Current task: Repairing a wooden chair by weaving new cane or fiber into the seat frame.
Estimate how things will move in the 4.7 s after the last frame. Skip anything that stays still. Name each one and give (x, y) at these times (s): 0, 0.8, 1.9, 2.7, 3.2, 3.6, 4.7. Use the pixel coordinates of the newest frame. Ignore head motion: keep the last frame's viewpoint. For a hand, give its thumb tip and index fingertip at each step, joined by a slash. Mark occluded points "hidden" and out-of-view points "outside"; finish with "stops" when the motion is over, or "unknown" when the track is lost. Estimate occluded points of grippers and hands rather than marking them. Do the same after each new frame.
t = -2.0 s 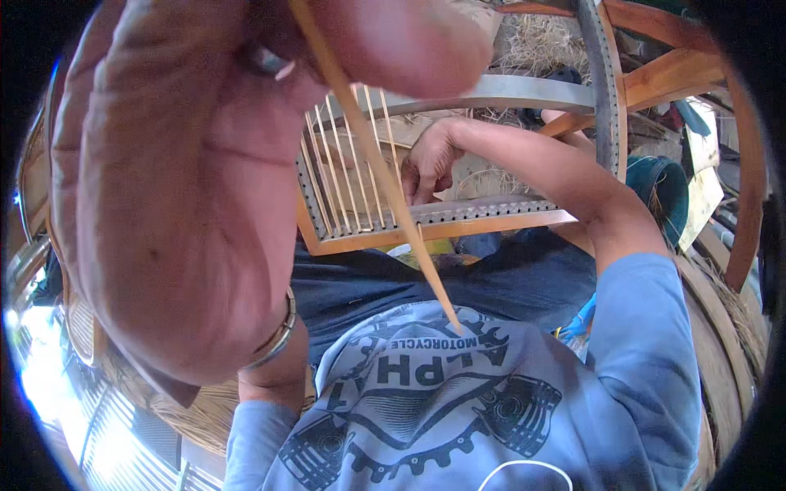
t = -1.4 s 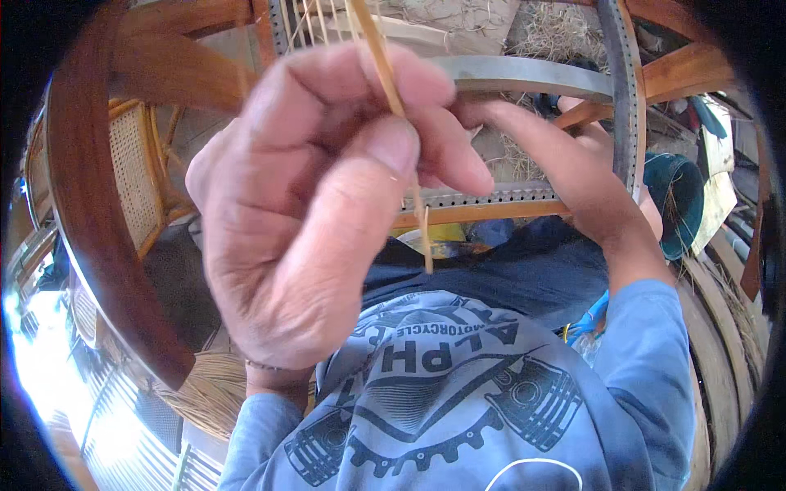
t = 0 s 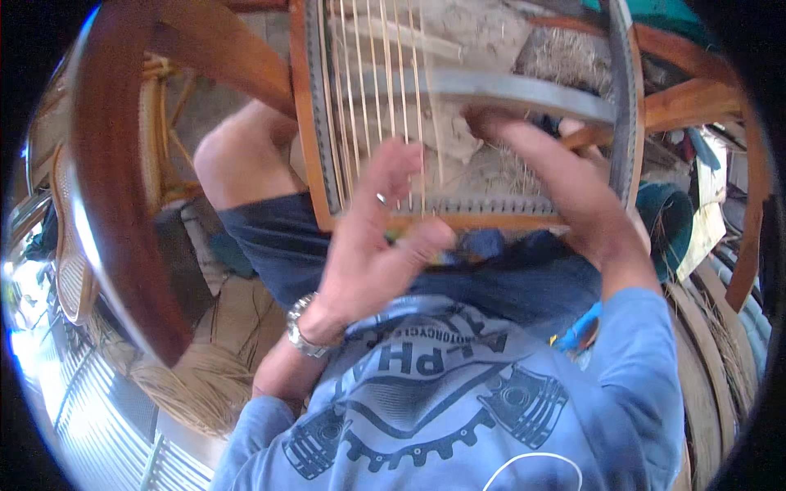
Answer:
long thin cane strand: (432, 123) (423, 125) (408, 64) (406, 95) (410, 110) stops
left hand: (424, 230)/(383, 149) (344, 185)/(393, 176) (415, 166)/(400, 170) (401, 166)/(393, 171) (412, 233)/(412, 211) (406, 221)/(412, 208) (414, 213)/(415, 207)
right hand: (439, 132)/(431, 124) (425, 200)/(425, 201) (430, 196)/(440, 190) stops

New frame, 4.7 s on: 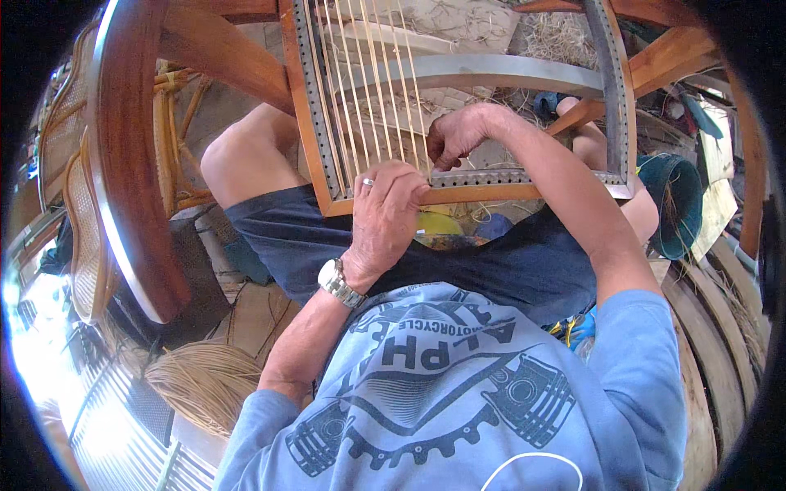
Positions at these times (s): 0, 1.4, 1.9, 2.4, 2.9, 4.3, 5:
long thin cane strand: (416, 92) (553, 203) (633, 263) (557, 206) (559, 213) (428, 165) (432, 170)
left hand: (422, 189)/(422, 182) (423, 197)/(414, 173) (393, 121)/(384, 92) (506, 191)/(508, 182) (503, 183)/(505, 180) (360, 172)/(345, 146) (352, 175)/(338, 152)
right hand: (440, 175)/(449, 170) (610, 233)/(611, 228) (742, 289)/(744, 285) (612, 229)/(611, 224) (680, 316)/(681, 308) (461, 176)/(441, 179) (461, 184)/(443, 187)

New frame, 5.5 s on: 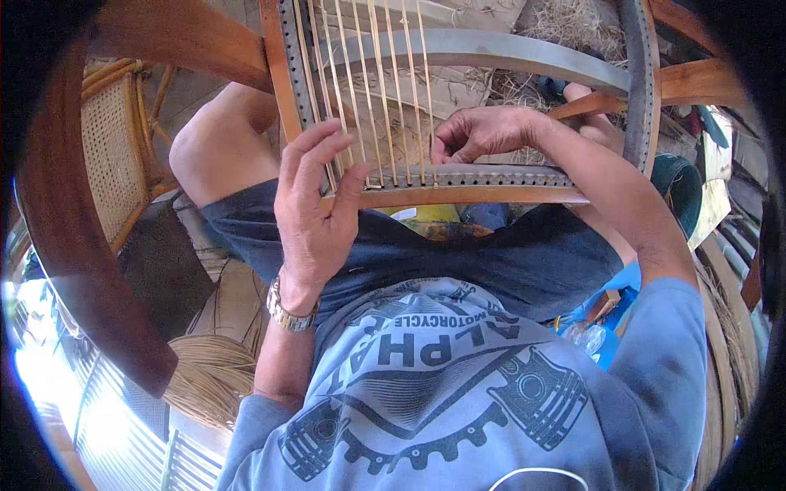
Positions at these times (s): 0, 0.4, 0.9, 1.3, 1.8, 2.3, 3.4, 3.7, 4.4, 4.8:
long thin cane strand: (434, 153) (434, 153) (449, 186) (386, 294) (262, 255) (448, 206) (465, 89) (477, 139) (447, 66) (457, 81)
left hand: (360, 167)/(347, 138) (435, 216)/(433, 168) (447, 203)/(445, 176) (315, 354)/(292, 336) unknown
right hand: (450, 173)/(444, 174) (452, 171)/(445, 171) (451, 175)/(447, 178) (464, 159)/(463, 157) (466, 154)/(457, 142) (464, 157)/(449, 153) (450, 126)/(453, 128) (474, 83)/(473, 87) (490, 144)/(497, 109) (434, 195)/(445, 166)

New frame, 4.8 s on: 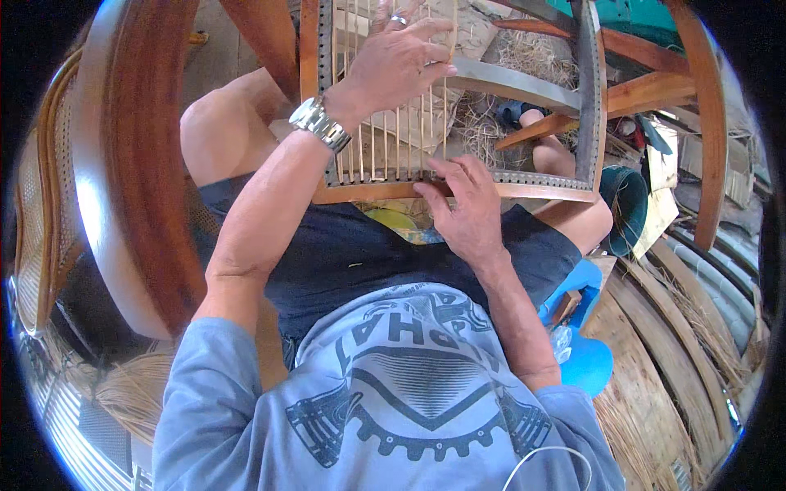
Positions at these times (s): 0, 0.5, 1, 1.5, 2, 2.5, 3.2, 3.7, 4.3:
long thin cane strand: (447, 98) (447, 101) (450, 100) (453, 99) (452, 97) (454, 96) (445, 24) (489, 24) outside
left hand: (451, 69)/(443, 62) (453, 65)/(448, 61) (455, 65)/(443, 60) (455, 64)/(449, 59) (456, 64)/(449, 57) (457, 70)/(449, 62) (449, 76)/(437, 69) (480, 45)/(481, 74) outside
right hand: (424, 193)/(436, 166) (471, 155)/(482, 156) (447, 169)/(461, 174) (444, 178)/(458, 181) (444, 178)/(459, 182) (446, 176)/(460, 181) (428, 187)/(445, 191) (503, 114)/(523, 87) (572, 33)/(566, 20)

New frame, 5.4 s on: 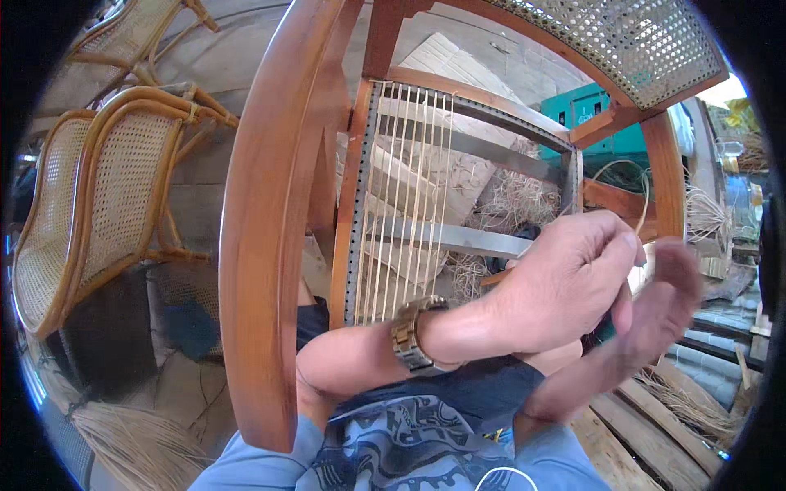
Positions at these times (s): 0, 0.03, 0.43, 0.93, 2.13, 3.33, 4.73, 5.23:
long thin cane strand: (641, 190) (657, 202) (651, 243) (628, 224) (575, 120) (466, 148) (445, 168) (409, 196)
left hand: (643, 237)/(647, 264) (650, 252)/(651, 282) (654, 269)/(650, 305) (652, 392)/(645, 378) (657, 356)/(647, 341) (494, 131)/(516, 130) (471, 135)/(475, 140) (455, 96)/(450, 85)
right hand: (632, 261)/(629, 236) (665, 275)/(670, 240) (633, 250)/(629, 234) (537, 112)/(531, 110) (473, 91)/(474, 88) (457, 174)/(452, 170) (440, 119)/(426, 119) (415, 131)/(413, 139)

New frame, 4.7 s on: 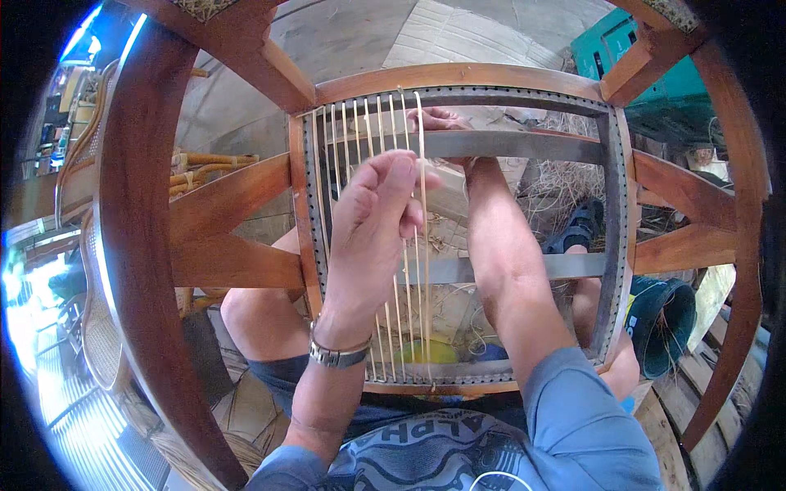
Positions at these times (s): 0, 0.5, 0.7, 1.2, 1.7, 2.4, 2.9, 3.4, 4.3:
long thin cane strand: (422, 184) (424, 201) (421, 208) (420, 212) (422, 213) (479, 213) (451, 244) (443, 170) (414, 154)
left hand: (395, 162)/(418, 156) (398, 90)/(389, 77) (401, 92)/(393, 84) (400, 81)/(396, 79) (414, 89)/(404, 83) (421, 83)/(414, 82) (420, 187)/(392, 144) (390, 99)/(385, 84) (401, 40)/(377, 56)
right hand: (420, 111)/(406, 114) (410, 126)/(412, 135) (406, 134)/(413, 136) (411, 142)/(417, 148) (414, 154)/(421, 163) (515, 241)/(513, 230) (514, 262)/(493, 239) (442, 165)/(441, 165) (408, 113)/(403, 116)

